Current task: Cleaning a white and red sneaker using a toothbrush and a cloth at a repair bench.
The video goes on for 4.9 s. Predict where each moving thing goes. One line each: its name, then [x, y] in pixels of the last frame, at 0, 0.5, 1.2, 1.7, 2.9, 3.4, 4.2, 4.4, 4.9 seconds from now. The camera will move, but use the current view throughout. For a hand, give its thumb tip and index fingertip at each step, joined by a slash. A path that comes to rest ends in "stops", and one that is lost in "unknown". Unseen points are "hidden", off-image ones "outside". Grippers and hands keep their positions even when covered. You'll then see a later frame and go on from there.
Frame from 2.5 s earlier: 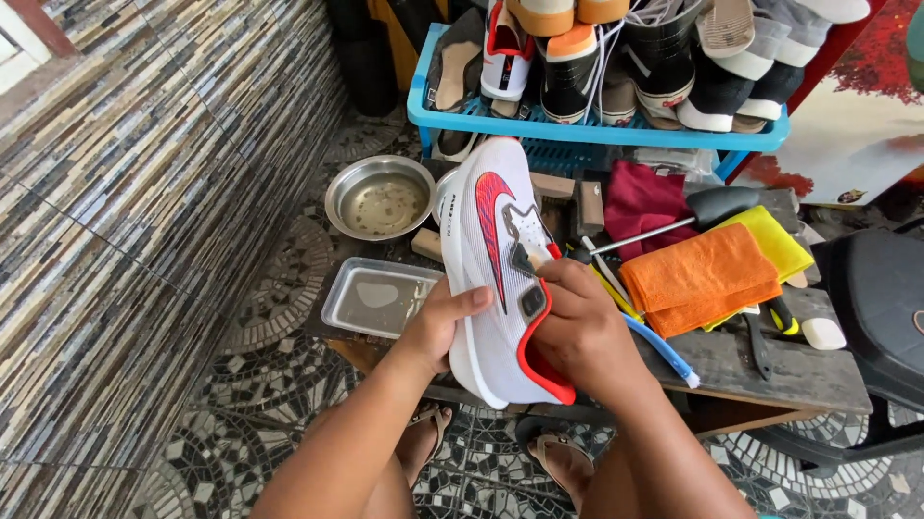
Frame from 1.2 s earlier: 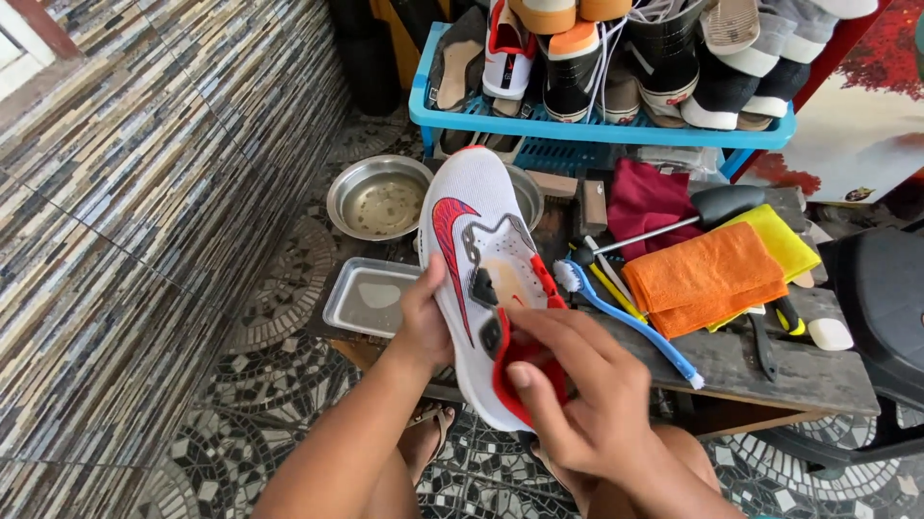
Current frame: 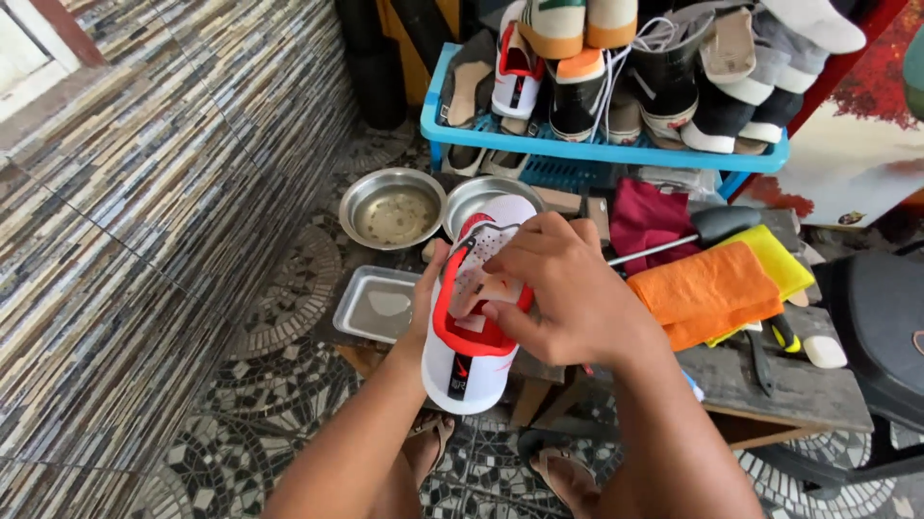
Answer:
white and red sneaker: [476, 306] [480, 318] [482, 315] [477, 290] [406, 258] [432, 276] [444, 267] [450, 268] [454, 270]
red toothbrush: hidden hidden hidden hidden [536, 253] [520, 237] [517, 228] stops
left hand: [451, 235]/[515, 245] [456, 240]/[511, 250] [457, 249]/[508, 255] [427, 224]/[485, 214] [337, 216]/[382, 198] [380, 222]/[419, 219] [389, 228]/[419, 216] [389, 233]/[425, 218] [393, 231]/[433, 216]
right hand: [497, 307]/[501, 298] [502, 339]/[514, 320] [511, 323]/[504, 304] [533, 297]/[483, 278] [556, 264]/[562, 260] [530, 242]/[541, 243] [529, 257]/[542, 264] [527, 257]/[537, 266] [531, 249]/[534, 260]

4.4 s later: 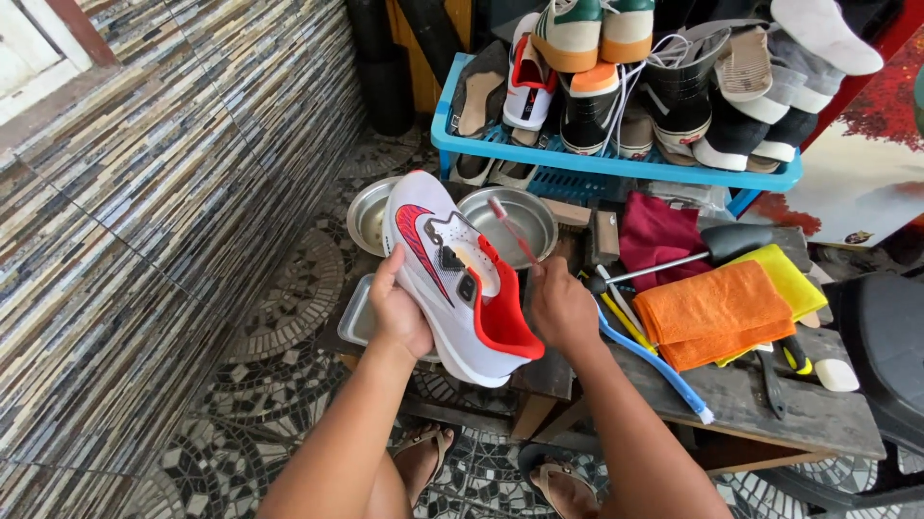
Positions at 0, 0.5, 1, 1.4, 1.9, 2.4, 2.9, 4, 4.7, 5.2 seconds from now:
white and red sneaker: [456, 280] [461, 282] [456, 281] [446, 287] [443, 292] [459, 269] [462, 279] [493, 297] [503, 298] [484, 288]
red toothbrush: [518, 238] [523, 234] [520, 245] [519, 240] [526, 244] [549, 222] [518, 299] [539, 327] [538, 298] [511, 339]
left hand: [397, 243]/[432, 228] [401, 241]/[440, 227] [391, 238]/[437, 225] [406, 249]/[474, 252] [399, 229]/[488, 258] [402, 251]/[433, 222] [400, 247]/[451, 220] [439, 258]/[491, 240] [453, 257]/[497, 244] [419, 254]/[491, 231]
right hand: [533, 269]/[543, 279] [538, 261]/[540, 273] [537, 272]/[537, 291] [539, 268]/[543, 291] [549, 267]/[551, 288] [584, 260]/[568, 259] [575, 335]/[558, 311] [561, 342]/[552, 324] [559, 317]/[545, 296] [526, 361]/[513, 334]

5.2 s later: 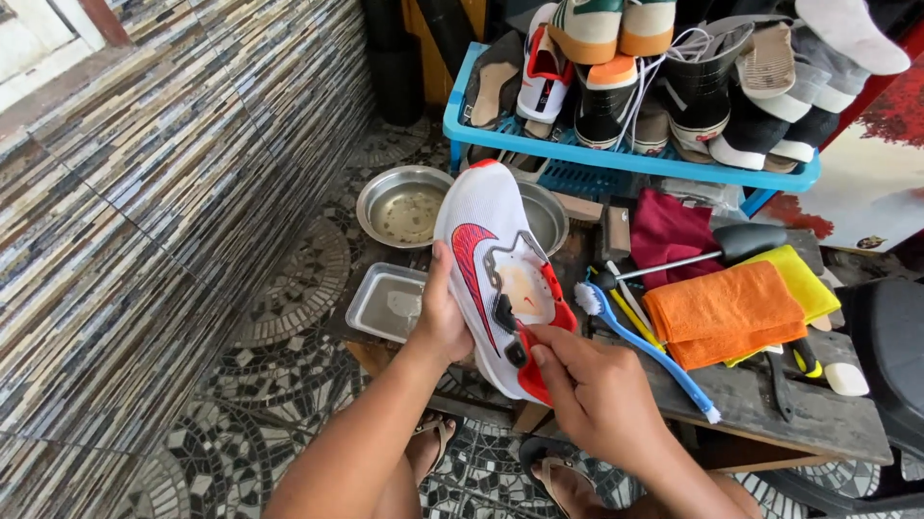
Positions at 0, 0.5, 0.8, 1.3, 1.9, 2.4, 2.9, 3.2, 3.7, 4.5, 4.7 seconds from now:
white and red sneaker: [500, 281] [514, 296] [529, 305] [526, 308] [517, 301] [513, 307] [513, 312] [514, 303] [515, 306] [527, 311] [511, 298]
red toothbrush: [525, 333] [543, 315] [550, 304] [548, 303] [547, 308] [562, 317] [566, 302] [548, 299] [543, 295] [560, 295] [548, 321]
left hand: [436, 244]/[508, 223] [455, 244]/[533, 238] [476, 251]/[545, 252] [476, 254]/[540, 249] [464, 242]/[535, 243] [473, 233]/[514, 229] [485, 237]/[523, 232] [471, 233]/[498, 228] [452, 238]/[516, 234] [472, 231]/[528, 229] [444, 225]/[502, 218]
right hand: [540, 355]/[528, 328] [565, 340]/[549, 318] [565, 326]/[560, 298] [558, 323]/[555, 297] [572, 331]/[550, 309] [587, 325]/[558, 308] [594, 313]/[571, 301] [571, 316]/[552, 297] [556, 319]/[542, 293] [580, 308]/[559, 296] [560, 338]/[545, 329]

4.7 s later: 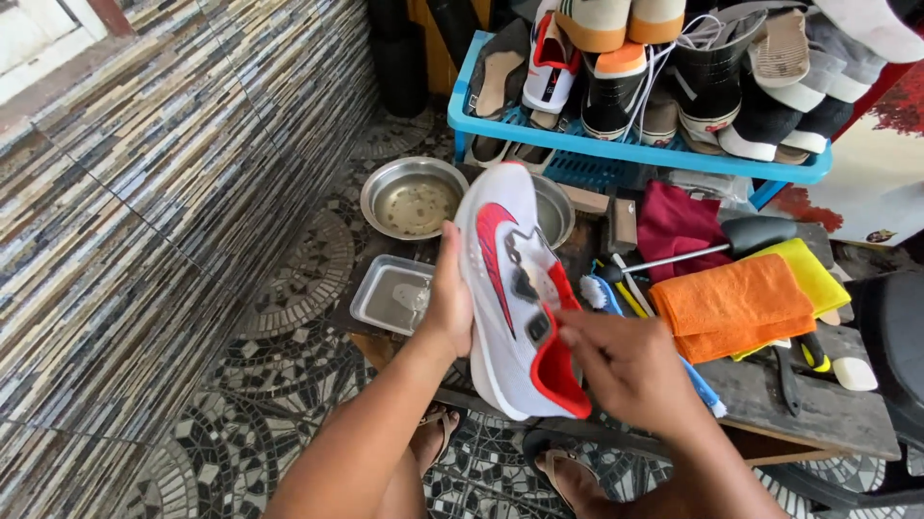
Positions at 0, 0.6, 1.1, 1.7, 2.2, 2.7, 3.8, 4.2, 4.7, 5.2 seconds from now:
white and red sneaker: [515, 291] [518, 295] [518, 298] [528, 304] [508, 295] [506, 311] [506, 290] [506, 292] [521, 306] [522, 303]
red toothbrush: [553, 314] [554, 300] [551, 298] [547, 298] [531, 302] [546, 304] [548, 303] [543, 310] [556, 301] [563, 303]
left hand: [447, 217]/[505, 210] [447, 231]/[512, 221] [448, 227]/[515, 222] [467, 229]/[545, 235] [470, 223]/[548, 241] [479, 238]/[564, 289] [464, 234]/[507, 225] [457, 224]/[509, 219] [469, 239]/[534, 247] [477, 213]/[484, 221]
right hand: [565, 331]/[549, 322] [570, 325]/[550, 300] [569, 327]/[545, 299] [568, 329]/[556, 297] [553, 330]/[548, 299] [566, 356]/[546, 311] [573, 322]/[557, 303] [561, 331]/[551, 319] [588, 325]/[566, 301] [591, 315]/[569, 302]

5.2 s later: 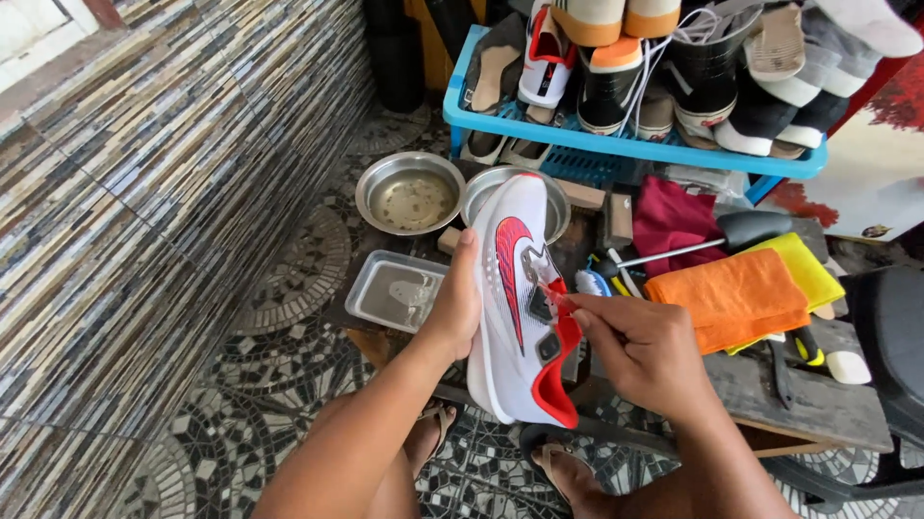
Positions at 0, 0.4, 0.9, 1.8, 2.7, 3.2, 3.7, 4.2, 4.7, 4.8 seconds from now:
left hand: [472, 208]/[479, 217] [473, 234]/[486, 227] [487, 235]/[520, 215] [463, 229]/[523, 219] [463, 247]/[515, 225] [468, 237]/[527, 228] [460, 228]/[521, 225] [460, 226]/[515, 218] [458, 245]/[521, 228] [456, 252]/[520, 227]
right hand: [586, 310]/[564, 297] [578, 318]/[560, 310] [573, 302]/[561, 287] [579, 308]/[559, 286] [565, 320]/[562, 290] [571, 323]/[564, 291] [569, 337]/[548, 314] [567, 337]/[544, 310] [567, 328]/[556, 303] [569, 330]/[554, 304]

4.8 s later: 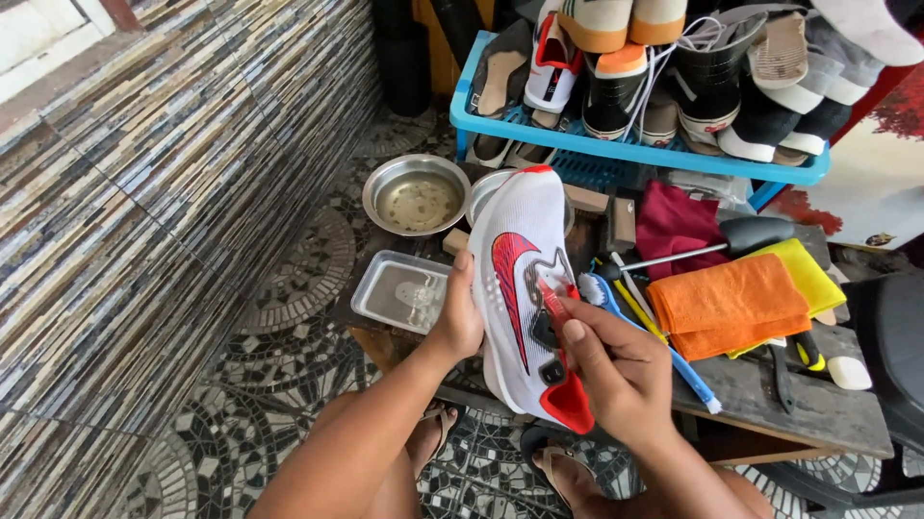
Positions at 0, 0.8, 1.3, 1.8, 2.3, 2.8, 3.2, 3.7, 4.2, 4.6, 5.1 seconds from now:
white and red sneaker: [525, 296] [523, 297] [508, 286] [530, 306] [517, 295] [532, 302] [541, 312] [525, 301] [525, 306] [527, 314] [532, 313]
red toothbrush: [556, 307] [543, 300] [533, 321] [556, 321] [541, 329] [552, 315] [561, 313] [548, 327] [548, 307] [562, 313] [561, 312]
left hand: [464, 251]/[526, 227] [466, 252]/[523, 231] [440, 227]/[499, 210] [473, 249]/[533, 239] [449, 234]/[515, 221] [465, 248]/[522, 235] [486, 245]/[533, 234] [466, 240]/[533, 234] [476, 235]/[527, 232] [492, 237]/[543, 239] [488, 240]/[537, 238]
right hand: [573, 329]/[559, 304] [552, 329]/[546, 297] [541, 352]/[525, 335] [569, 362]/[568, 369] [532, 364]/[552, 380] [572, 361]/[561, 358] [550, 347]/[549, 341] [537, 357]/[561, 370] [550, 337]/[532, 325] [569, 338]/[551, 310] [567, 337]/[545, 316]

